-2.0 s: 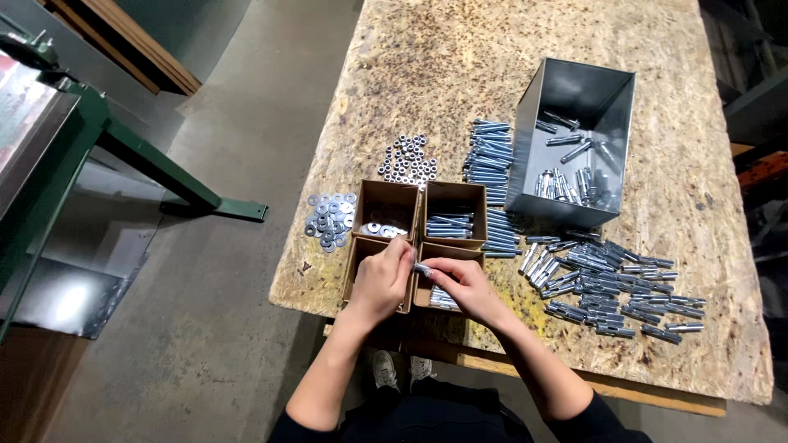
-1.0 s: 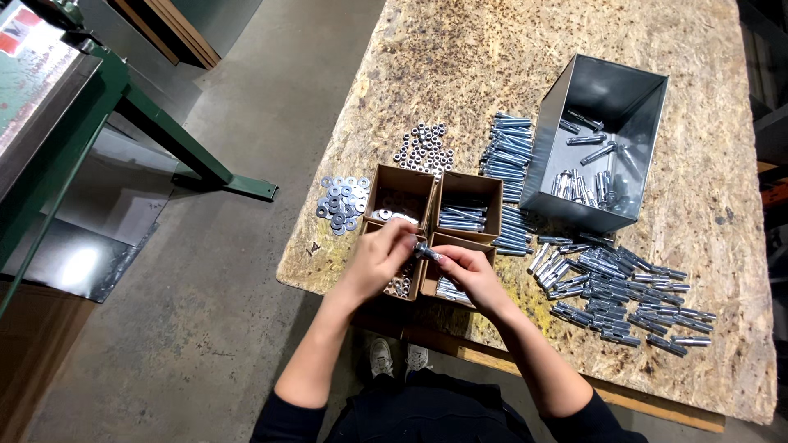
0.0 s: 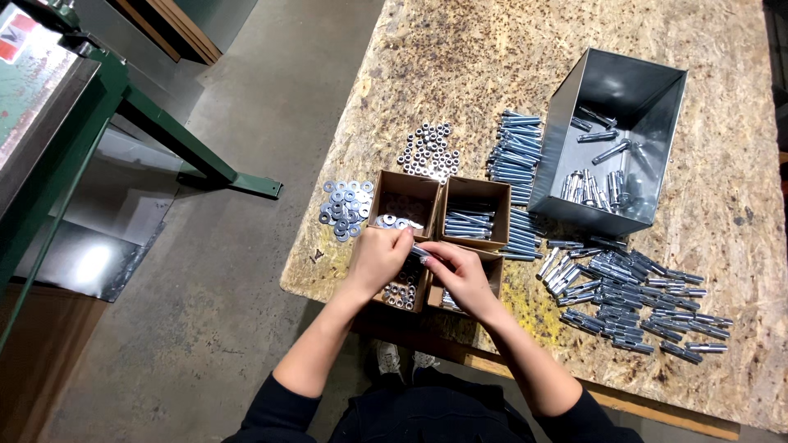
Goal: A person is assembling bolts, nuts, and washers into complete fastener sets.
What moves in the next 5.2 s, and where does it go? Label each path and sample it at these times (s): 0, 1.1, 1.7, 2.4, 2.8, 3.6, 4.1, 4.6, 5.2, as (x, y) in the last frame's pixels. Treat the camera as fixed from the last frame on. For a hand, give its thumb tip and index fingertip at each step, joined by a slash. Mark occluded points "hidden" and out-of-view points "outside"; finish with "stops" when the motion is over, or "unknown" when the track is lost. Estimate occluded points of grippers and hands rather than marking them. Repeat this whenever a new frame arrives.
steel anchor bolt: (421, 252) (450, 243) (451, 255) (482, 236) (496, 245) (548, 260) (550, 256) hidden hidden
steel anchor sleeve: hidden hidden hidden hidden (496, 245) (484, 275) hidden hidden hidden
left hand: (415, 235)/(400, 257) (416, 263)/(402, 279) (434, 269)/(437, 237) (416, 227)/(413, 209) (446, 221)/(444, 210) (486, 280)/(483, 272) (472, 290)/(474, 293) (368, 218)/(380, 216) (375, 205)/(386, 202)
right hand: (424, 257)/(414, 245) (455, 257)/(451, 245) (456, 264)/(450, 251) (479, 248)/(476, 234) (489, 256)/(490, 234) (548, 273)/(548, 259) (549, 270)/(550, 252) (475, 224)/(471, 223) (498, 219)/(490, 220)

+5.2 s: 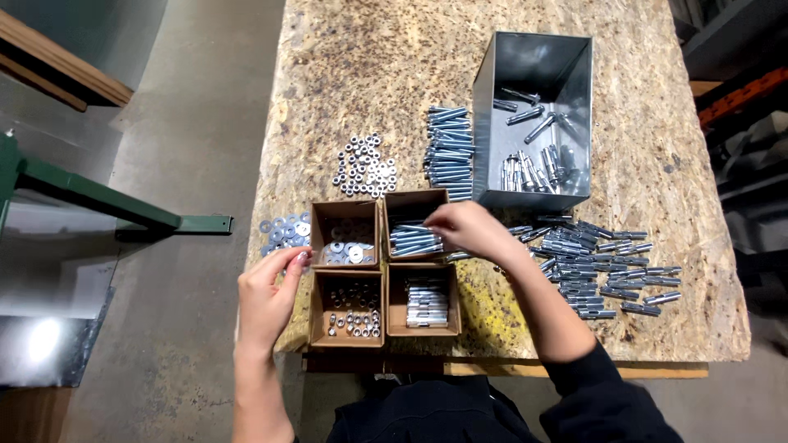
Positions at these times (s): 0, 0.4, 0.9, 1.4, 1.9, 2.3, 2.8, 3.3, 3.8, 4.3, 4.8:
steel anchor bolt: (539, 128) (539, 128) (539, 128) (552, 123) (561, 161) (497, 220) (413, 280) (377, 294) (393, 283) (402, 286) (381, 290)
flat steel washer: hidden hidden hidden hidden hidden hidden hidden (371, 290) (385, 276) (395, 282) (372, 288)
left hand: (299, 257)/(311, 251) (367, 208)/(378, 207) (377, 189)/(381, 186) (367, 178)/(371, 183) (374, 200)/(380, 198) (406, 221)/(415, 215) (399, 270)/(391, 281) (363, 288)/(365, 281) (363, 305)/(357, 300) (364, 302)/(354, 286) (372, 295)/(374, 279)
right hand: (437, 233)/(430, 234) (532, 205)/(524, 199) (532, 136)/(541, 135) (537, 135)/(561, 114) (559, 162)/(576, 142) (499, 236)/(497, 200) (421, 292)/(409, 270) (377, 307)/(363, 292) (394, 291)/(386, 275) (405, 296)/(395, 280) (381, 299)/(369, 286)

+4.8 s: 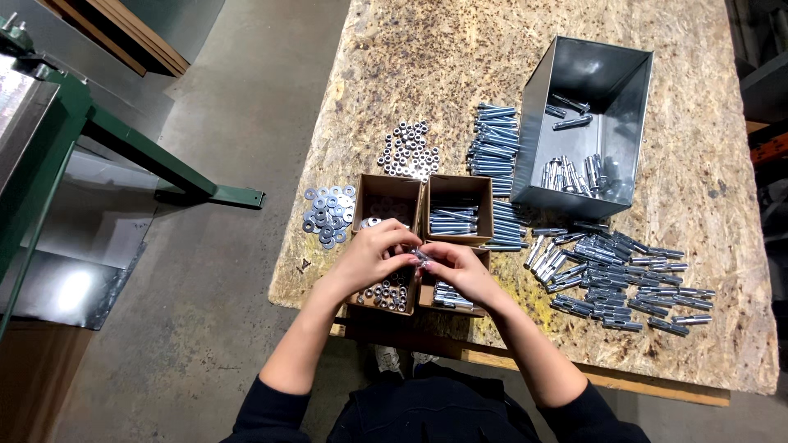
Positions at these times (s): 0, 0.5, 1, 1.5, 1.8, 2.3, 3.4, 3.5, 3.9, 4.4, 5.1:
steel anchor bolt: (422, 257) (473, 236) (472, 241) (485, 259) (536, 266) (533, 261) (454, 208) hidden hidden hidden hidden
steel anchor sleeve: hidden (473, 237) (472, 241) (438, 223) (466, 264) hidden hidden hidden hidden hidden hidden
flat steel washer: (416, 252) (401, 218) hidden hidden hidden hidden hidden hidden hidden hidden hidden
left hand: (416, 258)/(419, 244) (401, 219)/(401, 209) (431, 223)/(432, 212) (438, 226)/(439, 218) (459, 268)/(457, 259) (456, 273)/(459, 274) (387, 236)/(395, 234) (401, 231)/(408, 229) (447, 207)/(454, 206) (432, 174)/(434, 172) (404, 181)/(410, 180)
right hand: (421, 267)/(410, 254) (469, 251)/(462, 228) (471, 254)/(466, 226) (480, 269)/(470, 248) (533, 276)/(523, 256) (525, 259)/(522, 243) (460, 214)/(455, 209) (474, 220)/(467, 212) (585, 230)/(579, 218) (595, 143)/(590, 141) (574, 134)/(573, 130)

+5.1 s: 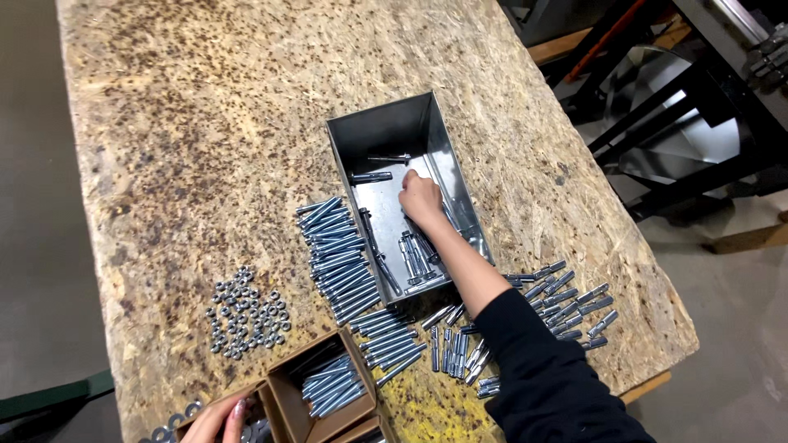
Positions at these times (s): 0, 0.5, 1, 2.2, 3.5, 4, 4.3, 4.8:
steel anchor bolt: (408, 182) (421, 255) (379, 408) outside outside outside outside outside
flat steel washer: hidden hidden (363, 408) outside outside outside outside outside
left hand: (239, 402)/(247, 392) outside outside outside outside outside outside outside
right hand: (410, 191)/(407, 185) (420, 268)/(425, 251) (387, 419)/(367, 402) outside outside outside outside outside

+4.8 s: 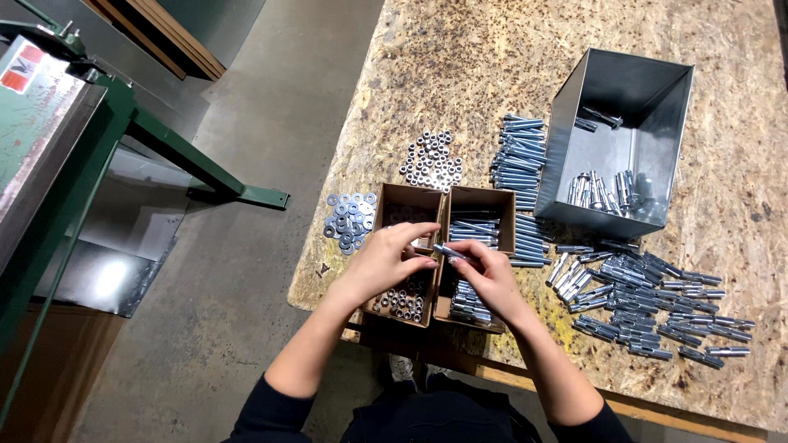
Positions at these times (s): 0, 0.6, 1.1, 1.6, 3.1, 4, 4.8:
steel anchor bolt: (451, 252) (472, 242) (494, 250) (511, 268) (484, 217) hidden hidden
steel anchor sleeve: (451, 252) (472, 242) (494, 250) (482, 246) hidden hidden hidden
left hand: (431, 263)/(435, 232) (411, 233)/(411, 222) (467, 235)/(473, 214) (486, 249)/(486, 236) (428, 255)/(434, 254) (450, 232)/(456, 233) (472, 192)/(474, 190)
right hand: (453, 262)/(446, 247) (475, 252)/(468, 237) (490, 266)/(489, 241) (495, 280)/(502, 252) (489, 227)/(487, 214) (544, 219)/(532, 212) (582, 177)/(591, 187)

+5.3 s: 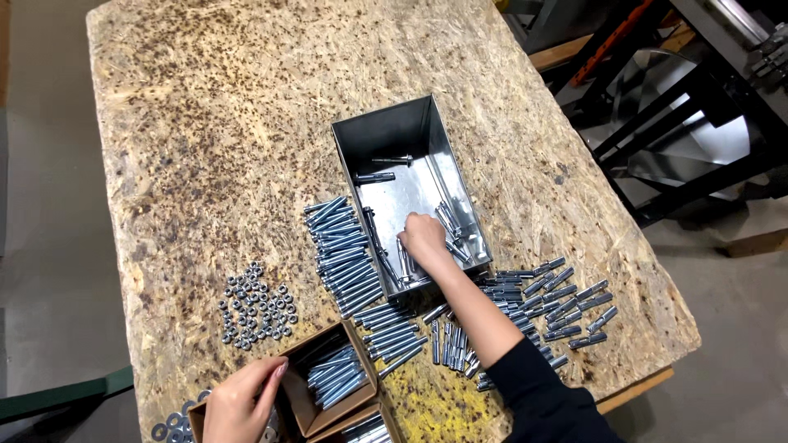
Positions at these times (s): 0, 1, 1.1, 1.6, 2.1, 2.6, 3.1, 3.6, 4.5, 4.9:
steel anchor bolt: (412, 255) (396, 426) outside outside outside outside outside outside outside outside
left hand: (281, 372)/(284, 363) outside/(380, 426) outside outside outside outside outside outside outside outside
right hand: (401, 234)/(412, 234) (421, 439)/(399, 393) outside/(389, 421) outside outside outside outside outside outside outside

